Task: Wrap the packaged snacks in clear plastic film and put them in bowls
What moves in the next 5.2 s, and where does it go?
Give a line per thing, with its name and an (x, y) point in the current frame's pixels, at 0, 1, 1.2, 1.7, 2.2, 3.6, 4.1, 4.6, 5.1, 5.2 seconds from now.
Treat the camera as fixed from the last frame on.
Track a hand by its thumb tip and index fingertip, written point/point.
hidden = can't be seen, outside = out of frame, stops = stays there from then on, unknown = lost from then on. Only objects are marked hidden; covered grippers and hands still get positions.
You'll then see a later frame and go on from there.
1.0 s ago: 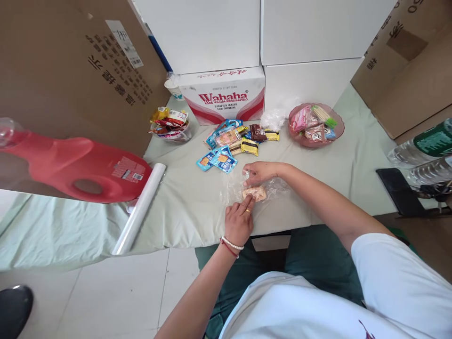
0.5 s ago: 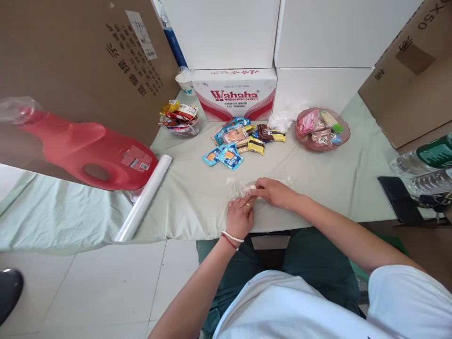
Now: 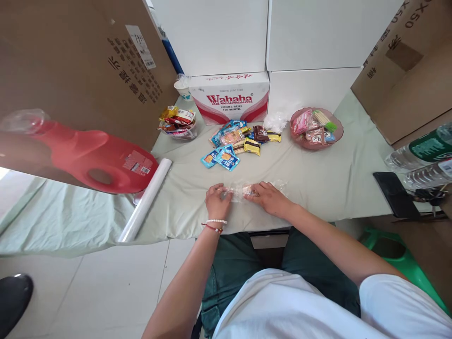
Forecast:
pale orange snack packet: (249, 191) (253, 190) (253, 191) (247, 190) (253, 181) (325, 132) (328, 132) stops
clear plastic film sheet: (247, 191) (265, 195) (265, 196) (247, 191) (253, 181) (325, 132) (328, 132) stops
clear plastic film sheet: (275, 122) (275, 122) (275, 122) (275, 122) (275, 122) (275, 122) (275, 122) (273, 120) (280, 176) (273, 190)
crumpled clear plastic film: hidden hidden hidden hidden hidden hidden hidden (273, 120) (278, 174) (272, 189)
left hand: (231, 191)/(226, 190) (258, 206)/(260, 191) (255, 206)/(258, 193) (250, 209)/(253, 193) (222, 206)/(223, 199) (223, 205)/(225, 201) (225, 206)/(227, 201) (224, 206)/(228, 203) (252, 197)/(251, 196) (265, 194)/(262, 190)
right hand: (256, 198)/(243, 197) (275, 194)/(274, 190) (274, 187)/(270, 186) (253, 187)/(245, 184) (235, 200)/(240, 186) (331, 126)/(329, 123) (314, 113)/(308, 113) (279, 126)/(279, 124) (284, 185)/(289, 182) (277, 198)/(283, 197)

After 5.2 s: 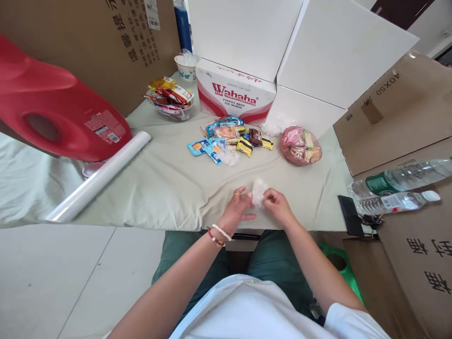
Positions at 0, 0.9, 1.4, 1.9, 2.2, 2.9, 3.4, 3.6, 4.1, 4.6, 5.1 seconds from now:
clear plastic film sheet: (259, 193) (223, 212) (223, 207) (244, 199) (282, 185) (291, 185) (285, 194) (269, 201) (261, 216) (255, 212) (248, 200)
crumpled clear plastic film: (259, 191) (212, 206) (211, 200) (231, 196) (236, 183) (260, 149) (272, 132) stops
crumpled clear plastic film: (230, 156) (238, 132) (271, 124) (277, 124) (277, 124) hidden hidden hidden hidden hidden hidden
left hand: (253, 194)/(248, 191) (219, 202)/(218, 201) (217, 197)/(218, 197) (240, 204)/(234, 197) (244, 185)/(239, 189) unknown
right hand: (262, 201)/(266, 201) (247, 135)/(242, 132) (273, 122)/(276, 123) (254, 203)/(249, 203) (289, 192)/(285, 192) (295, 200)/(290, 197) (290, 208)/(284, 202) (280, 218)/(272, 212) (269, 210)/(266, 210) (283, 186)/(284, 187) (255, 208)/(257, 210)

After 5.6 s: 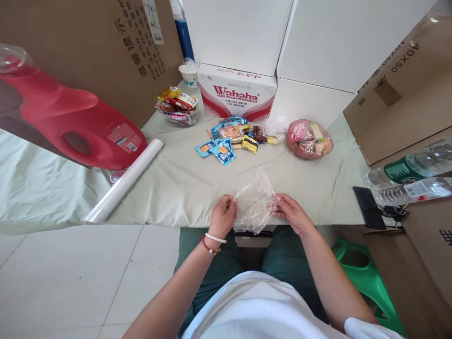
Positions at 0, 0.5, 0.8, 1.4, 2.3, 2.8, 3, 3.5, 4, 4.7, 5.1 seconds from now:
clear plastic film sheet: (254, 202) (257, 208) (259, 205) (252, 211) (251, 192) (254, 194) (257, 195) (255, 192) (252, 192) (255, 194) (257, 192)
left hand: (237, 198)/(236, 205) (250, 191)/(242, 188) (239, 183)/(240, 188) (232, 186)/(235, 190) (239, 195)/(241, 186) (240, 205)/(235, 184) (241, 208)/(235, 185) (229, 215)/(227, 182) (234, 215)/(238, 204) (234, 211)/(236, 211) (238, 184)/(238, 181)
right hand: (273, 198)/(273, 198) (263, 192)/(263, 194) (276, 193)/(278, 197) (263, 193)/(264, 194) (279, 176)/(284, 179) (272, 203)/(268, 196) (284, 210)/(280, 205) (292, 203)/(288, 198) (250, 202)/(242, 194) (248, 201)/(239, 186) (248, 203)/(237, 192)

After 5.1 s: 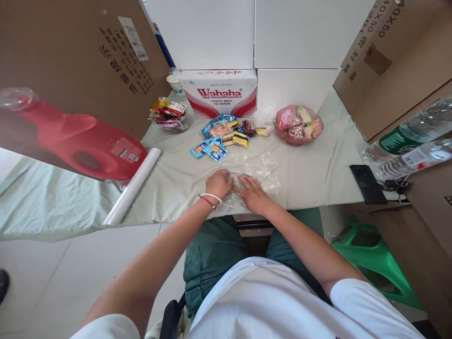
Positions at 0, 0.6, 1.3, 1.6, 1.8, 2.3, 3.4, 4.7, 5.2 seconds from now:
dark brown snack packet: (249, 128) (249, 128) (245, 125) (253, 127) (279, 145) (285, 148) (255, 170) (243, 182) (262, 141)
left hand: (231, 178)/(232, 175) (227, 189)/(229, 176) stops
right hand: (244, 195)/(233, 186) (257, 183)/(253, 186) (249, 129)/(251, 123) (260, 133)/(259, 126) (284, 150)/(282, 141) (285, 151)/(284, 146) (255, 180)/(253, 168) (247, 189)/(241, 177) (254, 141)/(257, 131)

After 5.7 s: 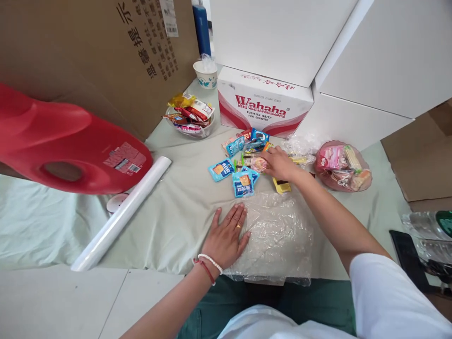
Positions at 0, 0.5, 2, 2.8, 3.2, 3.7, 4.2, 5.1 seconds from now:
clear plastic film sheet: (272, 237) (272, 237) (272, 237) (272, 237) (272, 237) (272, 237) (270, 247) (269, 226)
slim yellow snack packets: (268, 149) (266, 160) (263, 140) (266, 227) (258, 226) (264, 230) (268, 230) (268, 230)
clear orange cracker packet: (260, 164) (272, 176) stops
left hand: (249, 232)/(249, 209) (249, 233)/(249, 209) (248, 232)/(248, 210) (246, 238)/(244, 214) (246, 238)/(243, 215) (246, 238)/(243, 214) (227, 245)/(240, 223) (219, 216)/(220, 207)
right hand: (262, 169)/(257, 157) (273, 156)/(259, 149) (266, 153)/(264, 143) (274, 239)/(271, 228) (263, 241)/(262, 222) (276, 252)/(270, 230) (301, 274)/(291, 269) (289, 207)/(284, 204)

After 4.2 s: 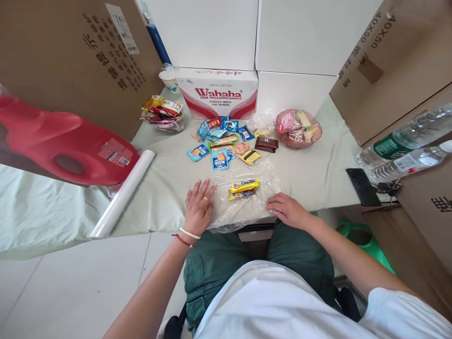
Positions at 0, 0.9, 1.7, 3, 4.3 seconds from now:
clear plastic film sheet: (244, 198) (245, 186) (240, 189) (249, 192) (245, 192)
left hand: (209, 203)/(218, 187) (199, 183)/(199, 177) (227, 198)/(237, 191) (228, 190)/(223, 191) (251, 205)/(245, 191)
right hand: (271, 210)/(265, 211) (256, 166)/(253, 166) (244, 192)/(238, 192) (280, 193)/(271, 192) (252, 182)/(252, 183)

